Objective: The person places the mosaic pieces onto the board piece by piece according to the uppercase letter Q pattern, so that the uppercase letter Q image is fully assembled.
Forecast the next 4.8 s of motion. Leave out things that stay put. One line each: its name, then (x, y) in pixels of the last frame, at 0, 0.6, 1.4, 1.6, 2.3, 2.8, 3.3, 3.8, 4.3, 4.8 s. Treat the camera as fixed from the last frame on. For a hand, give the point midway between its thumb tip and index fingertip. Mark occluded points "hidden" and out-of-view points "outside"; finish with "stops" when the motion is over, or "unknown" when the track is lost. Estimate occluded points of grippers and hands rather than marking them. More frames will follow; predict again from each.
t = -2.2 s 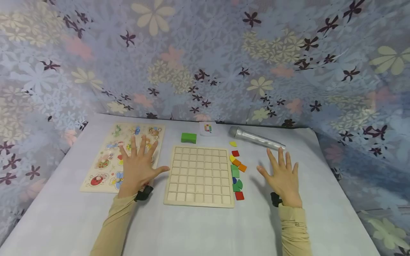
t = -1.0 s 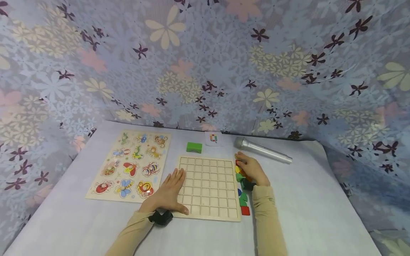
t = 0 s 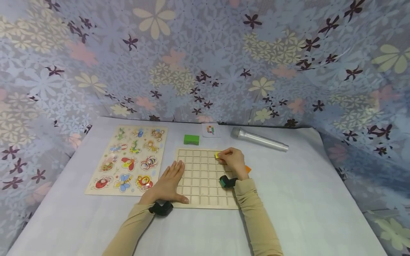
yellow quarter-circle tile: (235, 161) (235, 161) (236, 162) (237, 163) (242, 155) (216, 152) (196, 161) stops
right hand: (225, 154) (214, 160) (239, 161) (241, 160) (243, 155) (223, 149) (202, 157) (218, 149) (241, 151) (240, 153)

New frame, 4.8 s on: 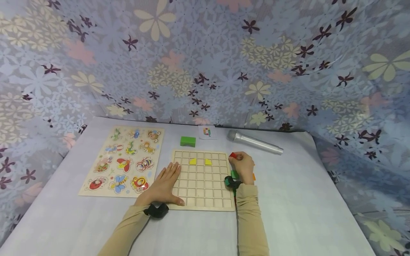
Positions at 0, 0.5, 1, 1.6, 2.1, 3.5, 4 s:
red square tile: (233, 155) (221, 150) (208, 154) (199, 161) stops
orange square tile: (250, 163) (250, 163) (250, 163) (250, 163) hidden (212, 160) (192, 168)
right hand: (236, 155) (225, 148) (212, 150) (204, 162) (238, 154) (219, 158) (199, 165)

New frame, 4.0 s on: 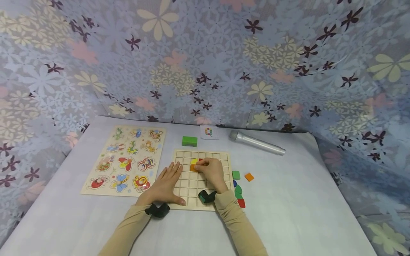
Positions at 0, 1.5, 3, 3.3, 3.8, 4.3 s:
orange square tile: (249, 177) (248, 168) (194, 175) stops
right hand: (201, 165) (248, 168) (201, 173) (207, 168) (242, 166) (241, 167)

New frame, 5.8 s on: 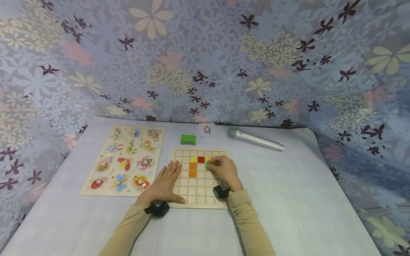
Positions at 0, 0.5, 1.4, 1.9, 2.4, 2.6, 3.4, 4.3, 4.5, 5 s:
green square tile: hidden hidden (221, 167) (222, 165) (211, 175) stops
green quarter-circle tile: hidden hidden hidden hidden hidden hidden hidden (237, 187) (238, 187) (235, 179)
right hand: (213, 164) (211, 165) (226, 164) (225, 164) (216, 169) (214, 170) (230, 162) (242, 183) (240, 185) (240, 176)

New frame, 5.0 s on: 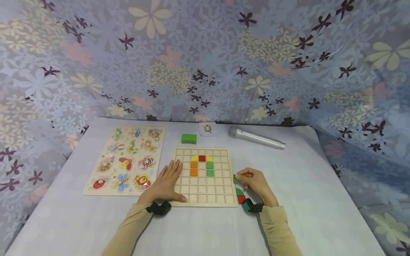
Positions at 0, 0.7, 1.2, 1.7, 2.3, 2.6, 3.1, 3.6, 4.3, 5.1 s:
green quarter-circle tile: (236, 178) (210, 181) stops
green quarter-circle tile: (240, 192) (240, 192) (240, 192) (240, 192) (237, 180) (235, 171) (234, 166) (200, 176) (194, 180) (194, 182)
right hand: (241, 175) (215, 179) (215, 179) (246, 185) (240, 180) (238, 169) (240, 162) (207, 172) (201, 177) (198, 177)

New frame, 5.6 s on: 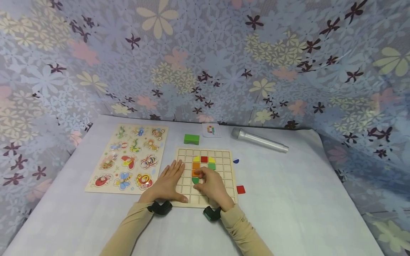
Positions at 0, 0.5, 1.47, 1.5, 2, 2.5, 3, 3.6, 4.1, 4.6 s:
red square tile: (241, 189) (241, 189) (240, 175) (240, 172) (233, 163) (204, 182) stops
blue semicircle tile: (236, 161) (236, 161) (236, 161) (236, 161) (236, 161) (236, 161) (236, 163) (236, 165) (236, 166) (239, 169)
right hand: (200, 178) (205, 173) (244, 172) (244, 171) (236, 163) (209, 178) (229, 161) (241, 162) (240, 163) (241, 167)

